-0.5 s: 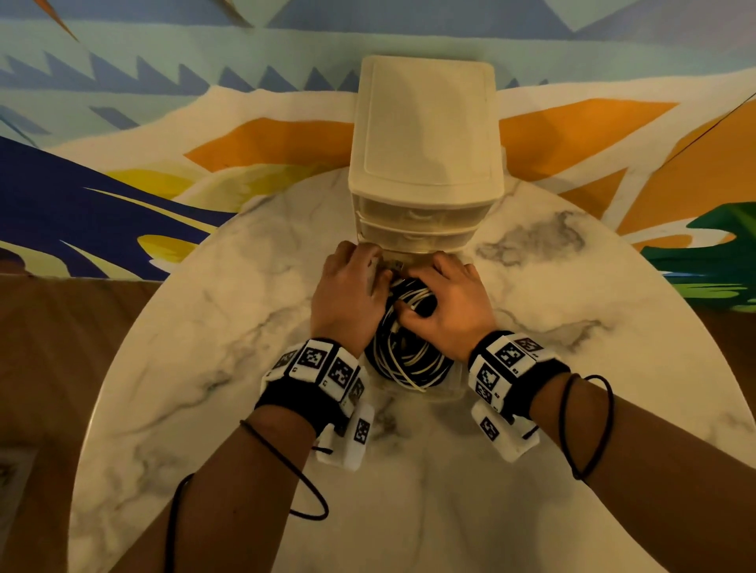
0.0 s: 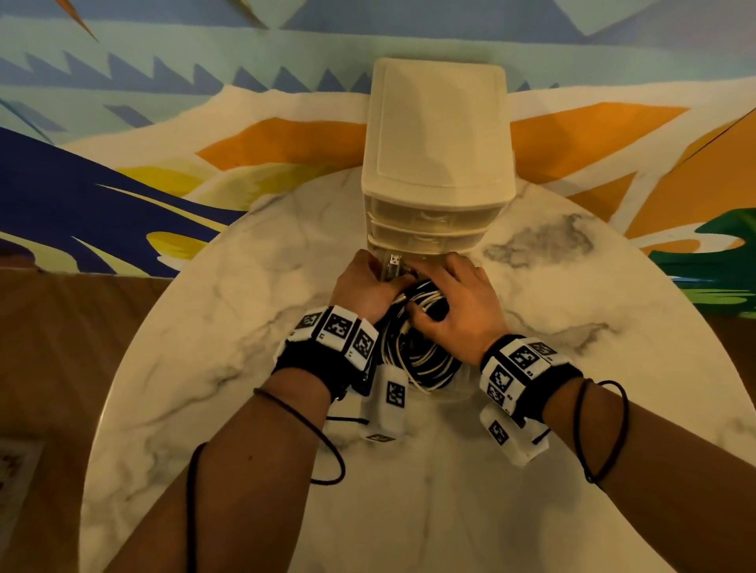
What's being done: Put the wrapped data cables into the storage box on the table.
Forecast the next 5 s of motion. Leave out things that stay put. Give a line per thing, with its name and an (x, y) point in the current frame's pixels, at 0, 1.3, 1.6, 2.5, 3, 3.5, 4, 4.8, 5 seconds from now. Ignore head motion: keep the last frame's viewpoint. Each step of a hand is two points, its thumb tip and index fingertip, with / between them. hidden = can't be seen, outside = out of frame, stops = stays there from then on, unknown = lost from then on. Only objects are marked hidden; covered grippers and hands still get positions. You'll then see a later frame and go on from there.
coiled black and white data cables: (421, 333) (416, 336) (415, 334) (427, 328) (418, 332) (416, 326) (408, 324) (384, 295) (387, 297)
clear plastic drawer: (423, 343) (423, 343) (423, 343) (423, 343) (423, 343) (423, 343) (418, 329) (398, 301) (399, 303)
left hand: (414, 273)/(386, 268) (404, 278)/(403, 267) (399, 291)/(402, 267) (421, 324)/(407, 327) (425, 319)/(392, 265) (395, 259)/(388, 280) (394, 261)/(384, 284) (371, 238)/(359, 252) (369, 236)/(356, 259)
right hand: (411, 306)/(411, 266) (405, 304)/(413, 274) (404, 302)/(410, 268) (422, 293)/(407, 265) (415, 303)/(407, 266) (410, 295)/(403, 261) (401, 315)/(400, 273) (361, 330)/(380, 257) (369, 350)/(368, 271)

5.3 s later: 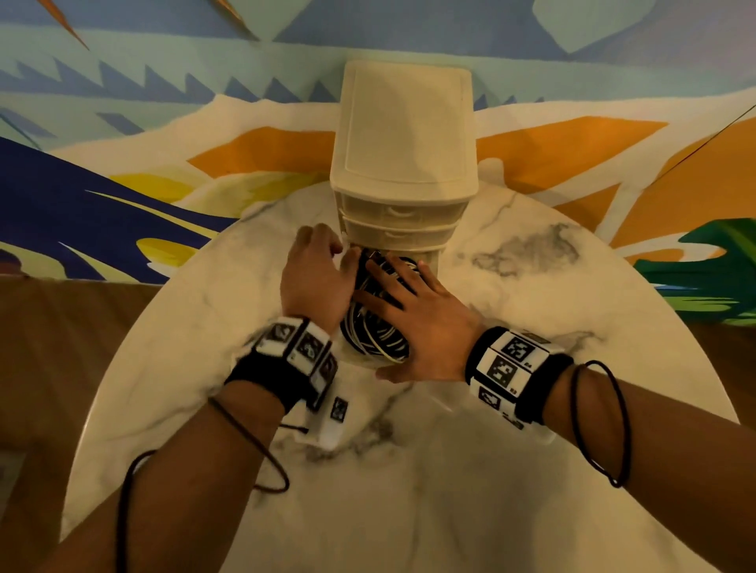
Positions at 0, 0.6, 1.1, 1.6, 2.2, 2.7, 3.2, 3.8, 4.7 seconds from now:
coiled black and white data cables: (380, 307) (393, 301) (388, 304) (391, 291) (389, 278) (399, 274) (399, 265) (387, 260) (390, 259)
clear plastic drawer: (386, 313) (391, 308) (387, 310) (389, 300) (387, 290) (395, 285) (397, 275) (388, 268) (393, 269)
left hand: (356, 246)/(339, 254) (397, 287)/(371, 256) (398, 291)/(367, 262) (389, 286)/(364, 251) (386, 304)/(366, 257) (397, 309)/(377, 265) (373, 300)/(375, 273) (384, 321)/(391, 290) (376, 310)/(392, 263)
right hand: (377, 377)/(359, 289) (379, 357)/(364, 280) (379, 358)/(363, 281) (373, 339)/(365, 274) (378, 320)/(379, 276) (409, 306)/(417, 278) (421, 290)/(438, 290) (405, 286)/(400, 281) (410, 265)/(406, 272)

